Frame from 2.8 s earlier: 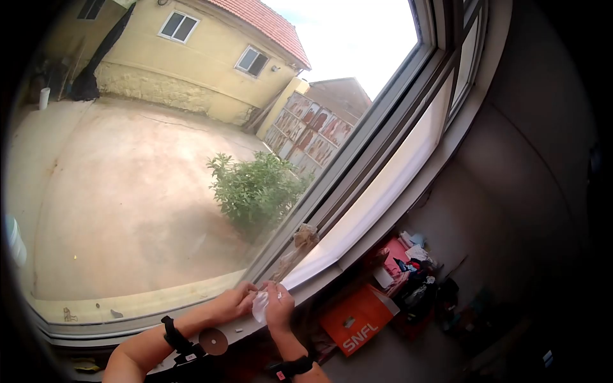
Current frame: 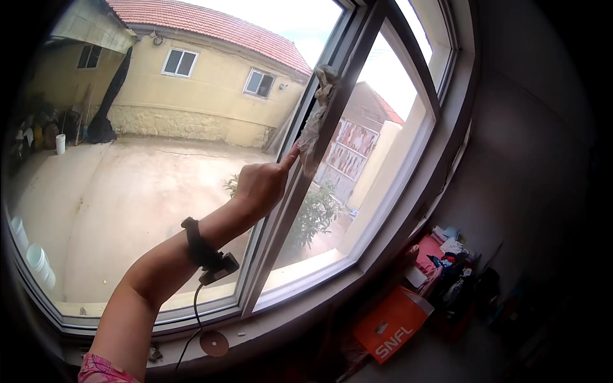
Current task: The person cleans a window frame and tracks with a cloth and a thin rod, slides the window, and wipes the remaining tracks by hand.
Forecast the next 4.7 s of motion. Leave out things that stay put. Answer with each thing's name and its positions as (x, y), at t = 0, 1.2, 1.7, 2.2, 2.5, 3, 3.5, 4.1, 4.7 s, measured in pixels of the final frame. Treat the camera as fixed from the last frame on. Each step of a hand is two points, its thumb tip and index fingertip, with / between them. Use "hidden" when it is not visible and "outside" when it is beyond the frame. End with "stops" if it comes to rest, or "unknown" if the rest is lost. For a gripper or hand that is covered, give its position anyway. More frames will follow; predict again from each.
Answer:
dirty beige cloth on a thin rod: (319, 105) (264, 269) (261, 268) (266, 268) (259, 265) (265, 259) (293, 171) (272, 233) (281, 212)
crumpled white tissue: hidden outside (246, 332) (246, 316) (252, 316) (258, 327) outside outside outside
left hand: (277, 173)/(296, 143) (231, 311)/(241, 292) (229, 313)/(238, 293) (233, 303)/(240, 304) (244, 297)/(253, 308) (240, 281)/(246, 270) (265, 205)/(280, 176) (244, 263)/(255, 239) (248, 249)/(263, 223)
right hand: (347, 382)/(344, 382) outside (248, 310)/(248, 309) (251, 287)/(243, 291) (250, 290)/(246, 292) (268, 311)/(264, 311) (337, 372)/(333, 371) (321, 375)/(317, 373) (326, 378)/(322, 377)

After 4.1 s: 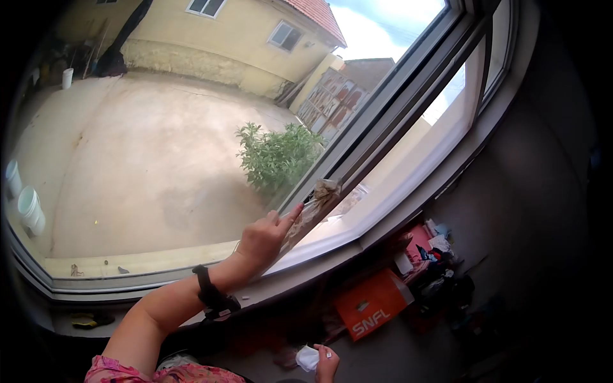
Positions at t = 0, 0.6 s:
dirty beige cloth on a thin rod: (319, 201) (338, 181)
left hand: (279, 228)/(301, 204) (291, 214)/(316, 190)

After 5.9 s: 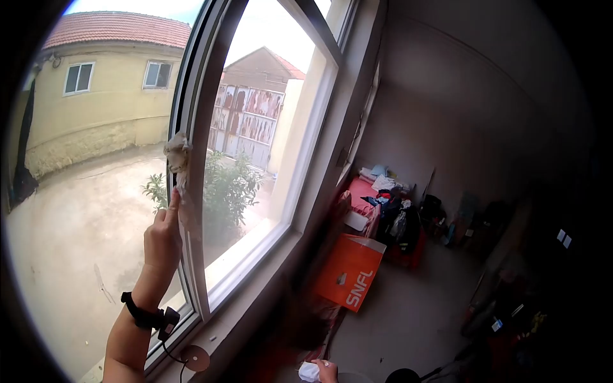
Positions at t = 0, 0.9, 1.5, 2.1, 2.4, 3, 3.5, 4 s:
dirty beige cloth on a thin rod: (179, 161) (189, 249) (193, 273) (197, 257) (194, 274) (197, 333) (197, 328) (179, 294)
crumpled white tissue: (308, 372) (309, 378) (296, 376) (306, 378) (310, 379) (305, 381) outside (289, 380)
left hand: (168, 221)/(174, 187) (179, 292)/(179, 268) (183, 312)/(183, 291) (190, 301)/(187, 280) (186, 308)/(184, 288) (192, 351)/(189, 330) (193, 341)/(194, 332) (161, 304)/(168, 293)
right hand: (314, 361)/(312, 361) (311, 367)/(308, 367) (296, 363)/(293, 363) (306, 365)/(303, 365) (311, 366)/(308, 366) (306, 367)/(302, 369) (306, 369)/(303, 371) (292, 366)/(288, 368)

